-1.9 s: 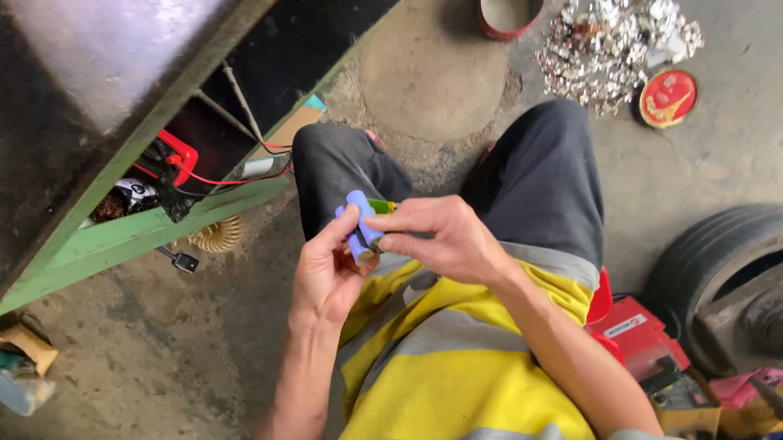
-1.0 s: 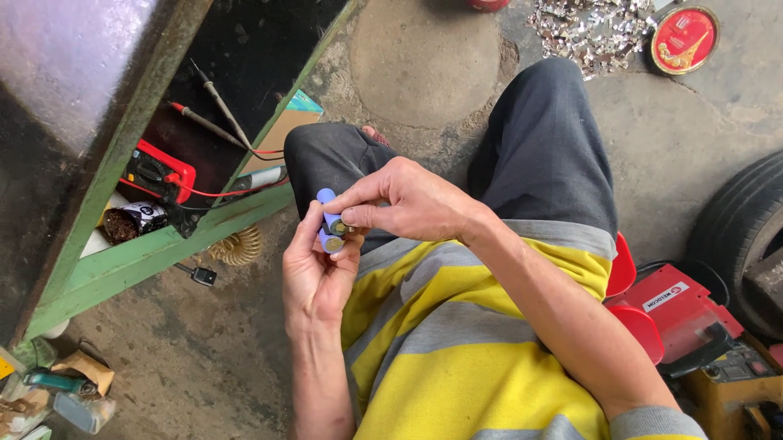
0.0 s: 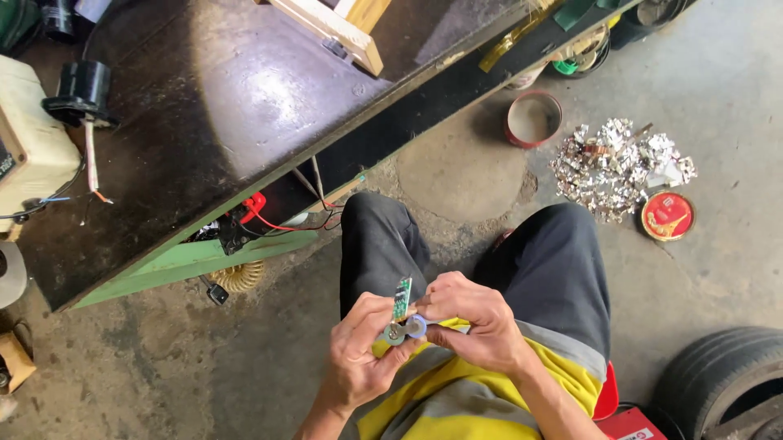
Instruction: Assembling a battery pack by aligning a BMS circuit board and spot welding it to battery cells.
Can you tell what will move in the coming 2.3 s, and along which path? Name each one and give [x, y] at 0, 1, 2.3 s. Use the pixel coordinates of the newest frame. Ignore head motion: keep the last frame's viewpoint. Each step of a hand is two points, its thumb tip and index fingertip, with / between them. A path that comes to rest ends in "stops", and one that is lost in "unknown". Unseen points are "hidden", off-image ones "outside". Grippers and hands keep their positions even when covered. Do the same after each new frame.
pair of purple battery cells with BMS board: [405, 324] [398, 295] [320, 283]
left hand: [420, 339]/[410, 314] [396, 301]/[398, 287] [331, 280]/[331, 271]
right hand: [418, 335]/[421, 319] [407, 304]/[403, 293] [220, 84]/[278, 147]

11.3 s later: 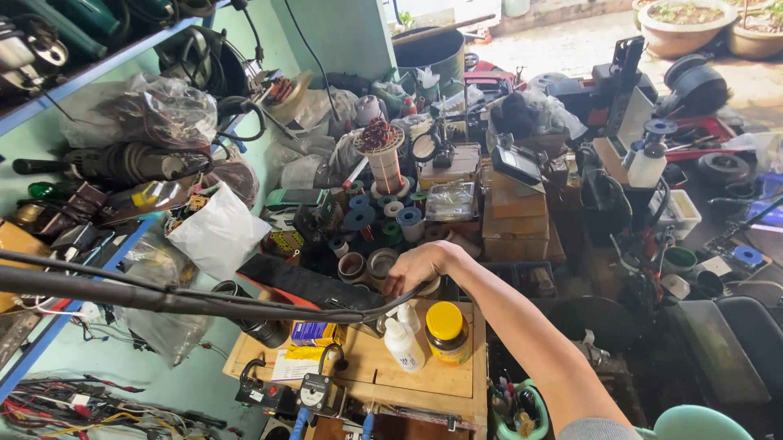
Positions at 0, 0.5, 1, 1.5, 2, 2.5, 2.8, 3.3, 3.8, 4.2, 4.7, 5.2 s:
right hand: [400, 303]/[381, 295] [438, 224]/[429, 218] outside outside outside outside outside outside outside outside outside outside

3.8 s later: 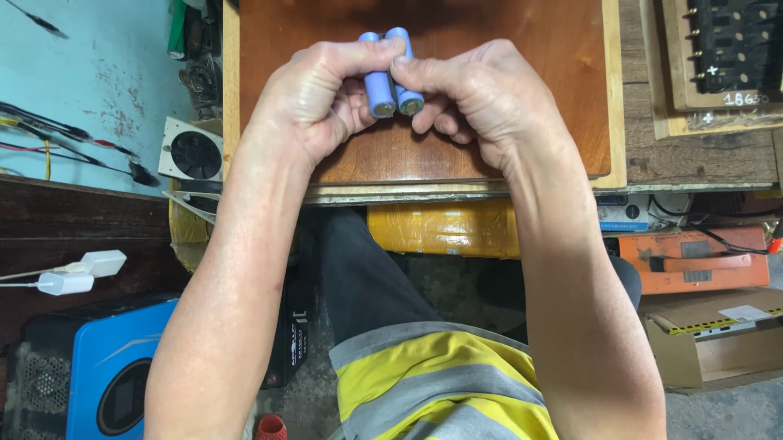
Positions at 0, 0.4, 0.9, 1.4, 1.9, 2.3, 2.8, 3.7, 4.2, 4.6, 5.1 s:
pair of purple battery cells with BMS board: [390, 75] [406, 67] [410, 69] [414, 64] [411, 67] [409, 68] [412, 63] [405, 52] [400, 42] [379, 30] [381, 36]
left hand: [401, 48]/[391, 52] [427, 82]/[421, 56] [430, 96]/[419, 56] [434, 88]/[427, 53] [434, 93]/[429, 41] [427, 92]/[430, 44] [432, 95]/[431, 48] [423, 78]/[423, 37] [416, 65]/[418, 35] [393, 49]/[390, 22] [397, 52]/[395, 23]
right hand: [391, 66]/[403, 101] [405, 112]/[400, 77] [400, 97]/[406, 70] [455, 68]/[442, 45] [434, 58]/[427, 39] [431, 54]/[430, 40] [421, 49]/[427, 35] [418, 71]/[431, 29] outside outside unknown

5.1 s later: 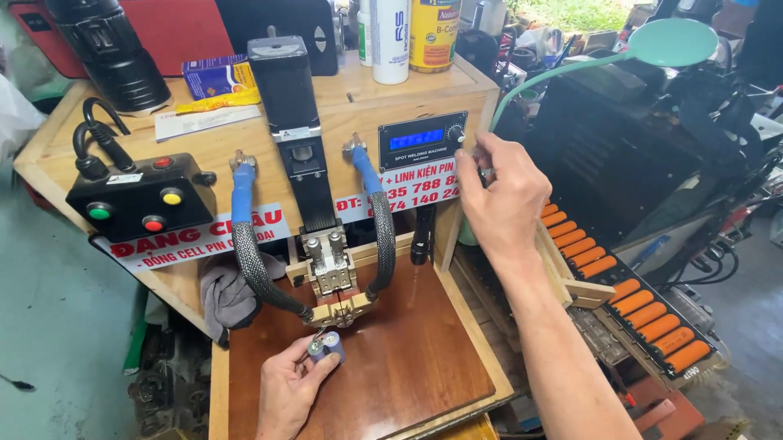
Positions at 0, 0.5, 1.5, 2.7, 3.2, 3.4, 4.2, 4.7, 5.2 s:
pair of purple battery cells with BMS board: [325, 348] [326, 349] [326, 349] [344, 333] [342, 335] [342, 334] [343, 332] stops
left hand: [337, 356]/[332, 337] [337, 357]/[332, 336] [338, 358]/[334, 339] [357, 343]/[350, 330] [354, 344]/[349, 330] unknown
right hand: [465, 153]/[475, 142] [462, 139]/[464, 147] [459, 140]/[466, 150] [352, 342]/[352, 326] [348, 344]/[350, 326] unknown

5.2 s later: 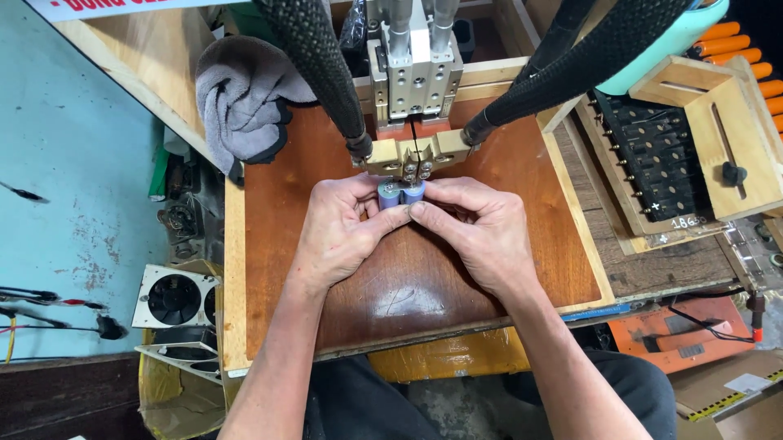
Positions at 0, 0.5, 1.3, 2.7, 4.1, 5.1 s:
pair of purple battery cells with BMS board: [400, 193] [400, 193] [398, 200] [324, 202] [302, 196] [396, 201]
left hand: [416, 210]/[413, 184] [417, 209]/[412, 187] [413, 215]/[406, 188] [329, 200]/[331, 193] [306, 195]/[302, 180] [416, 219]/[401, 222]
right hand: [410, 209]/[416, 181] [409, 209]/[415, 180] [423, 187]/[422, 188] [440, 201]/[429, 183] [453, 210]/[431, 187] [406, 217]/[409, 187]

